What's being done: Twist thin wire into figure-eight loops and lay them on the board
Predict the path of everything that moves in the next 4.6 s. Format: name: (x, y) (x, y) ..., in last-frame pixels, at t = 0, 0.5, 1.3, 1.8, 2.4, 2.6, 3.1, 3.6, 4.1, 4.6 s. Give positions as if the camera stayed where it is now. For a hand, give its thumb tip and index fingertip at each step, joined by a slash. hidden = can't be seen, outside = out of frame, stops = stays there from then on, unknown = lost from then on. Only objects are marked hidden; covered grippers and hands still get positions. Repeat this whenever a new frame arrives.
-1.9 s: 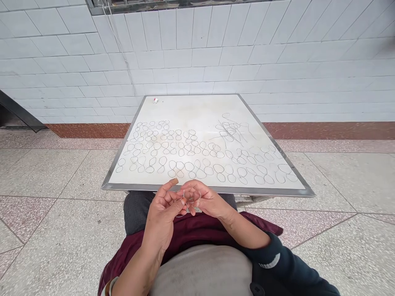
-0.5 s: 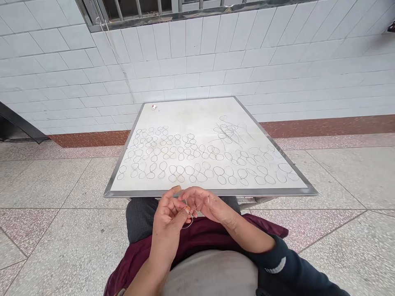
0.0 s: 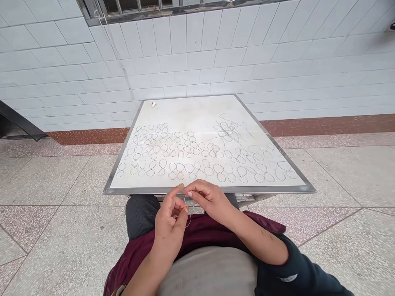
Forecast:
thin wire figure-eight loop: (186, 210) (186, 211) (189, 214) (186, 214) (184, 211) (185, 212) (187, 210) (186, 208) (192, 204) (189, 192)
left hand: (187, 207)/(183, 188) (187, 207)/(180, 186) (191, 210)/(187, 192) (188, 210)/(182, 189) (183, 207)/(175, 190) (185, 209)/(178, 191) (188, 207)/(183, 192) (181, 202)/(182, 191) (183, 204)/(180, 190) (175, 203)/(171, 191)
right hand: (189, 193)/(183, 196) (188, 197)/(183, 203) (192, 203)/(188, 214) (191, 202)/(187, 208) (193, 192)/(189, 194) (189, 196)/(187, 197) (187, 195)/(184, 193) (186, 193)/(183, 192) (190, 185)/(185, 186) (190, 182)/(190, 182)

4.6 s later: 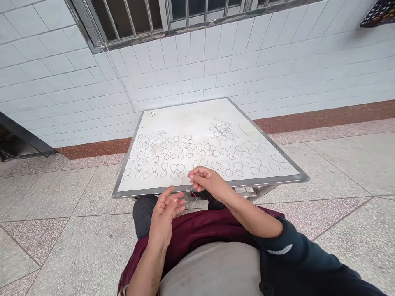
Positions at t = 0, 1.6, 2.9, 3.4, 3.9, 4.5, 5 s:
thin wire figure-eight loop: (188, 186) (173, 132) stops
thin looped wire: hidden hidden hidden hidden (218, 135) (186, 130) (158, 171)
left hand: (176, 197)/(173, 188) (188, 220)/(191, 209) unknown
right hand: (189, 177)/(189, 178) (174, 127)/(175, 128) (198, 223)/(194, 220) (230, 157)/(225, 159) (216, 141)/(218, 140) (195, 142)/(195, 144) (169, 183)/(171, 184)

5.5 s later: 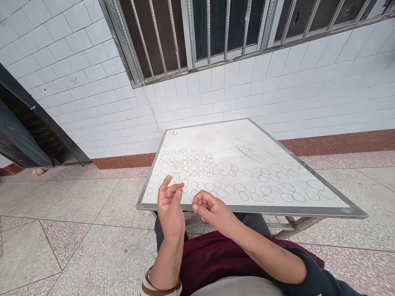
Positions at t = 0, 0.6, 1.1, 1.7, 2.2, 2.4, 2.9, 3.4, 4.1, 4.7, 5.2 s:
thin looped wire: (185, 196) (190, 197) (190, 194) (191, 194) (194, 191) (196, 191) (196, 195) (198, 198) (197, 200) (198, 198) (197, 201)
left hand: (179, 188)/(169, 177) (182, 188)/(174, 177) (187, 190)/(177, 178) (187, 194)/(174, 176) (189, 193)/(176, 176) (191, 193)/(178, 178) (192, 196)/(184, 179) (195, 200)/(191, 182) (195, 199)/(190, 187) (194, 202)/(187, 188) (192, 203)/(184, 187)
right hand: (191, 206)/(195, 207) (197, 205)/(190, 203) (200, 208)/(192, 206) (202, 197)/(195, 194) (202, 195)/(195, 189) (204, 193)/(200, 193) (200, 196)/(196, 200) (201, 197)/(199, 203) (201, 201)/(199, 203) (204, 197)/(201, 199) (201, 201)/(198, 204)

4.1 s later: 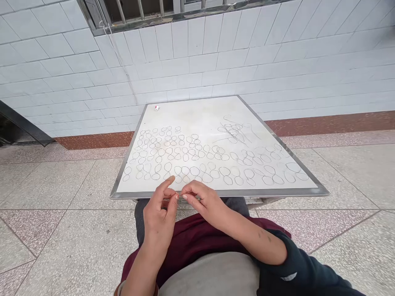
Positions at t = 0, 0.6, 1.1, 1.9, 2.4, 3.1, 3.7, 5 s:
thin looped wire: (180, 194) (182, 192) (180, 196) (180, 201) stops
left hand: (177, 195)/(172, 179) (177, 197)/(168, 180) (173, 199)/(165, 179) (177, 201)/(172, 184) (174, 198)/(164, 183) (178, 201)/(172, 185) (179, 204)/(176, 187) (175, 204)/(174, 188)
right hand: (185, 196)/(183, 198) (189, 191)/(184, 193) (185, 196)/(181, 199) (184, 199)/(183, 202) (181, 204)/(181, 203) (187, 199)/(180, 204) (186, 201)/(178, 203) (183, 199)/(183, 195)

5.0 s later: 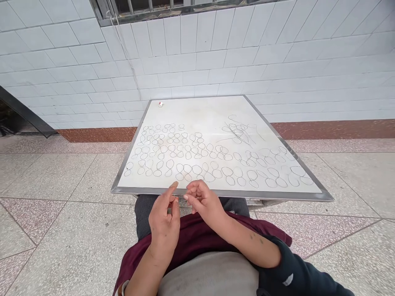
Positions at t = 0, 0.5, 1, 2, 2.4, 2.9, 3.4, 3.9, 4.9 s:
left hand: (176, 200)/(176, 184) (175, 198)/(172, 183) (176, 199)/(174, 184) (182, 198)/(178, 184) (164, 192)/(170, 186) (180, 200)/(177, 189) (182, 201)/(178, 191) (177, 198)/(173, 190) (180, 200)/(175, 189)
right hand: (184, 196)/(185, 192) (186, 196)/(180, 196) (187, 199)/(182, 200) (191, 189)/(188, 192) (192, 189)/(188, 191) (189, 192)/(185, 195) (188, 193)/(185, 195) (186, 199)/(183, 193) (185, 200)/(177, 191)

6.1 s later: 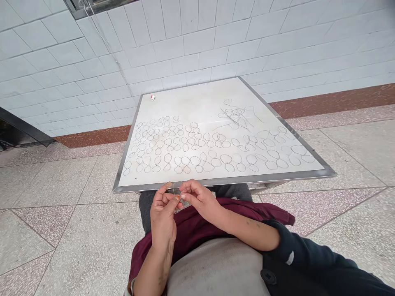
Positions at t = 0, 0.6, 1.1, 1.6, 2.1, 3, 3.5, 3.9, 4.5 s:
thin looped wire: (178, 197) (181, 197) (183, 201) (183, 202) (183, 201) (181, 199) (181, 198) (180, 196) (179, 199)
left hand: (179, 194)/(170, 184) (183, 197)/(173, 184) (184, 201)/(171, 181) (184, 202)/(171, 181) (184, 201)/(173, 182) (182, 197)/(172, 183) (180, 197)/(169, 183) (179, 199)/(166, 183) (175, 199)/(166, 184)
right hand: (182, 195)/(181, 190) (183, 196)/(186, 187) (183, 192)/(184, 189) (183, 191)/(183, 194) (184, 190)/(183, 190) (188, 187)/(188, 189) (184, 191)/(184, 189) (180, 194)/(181, 193) (181, 198)/(181, 195)

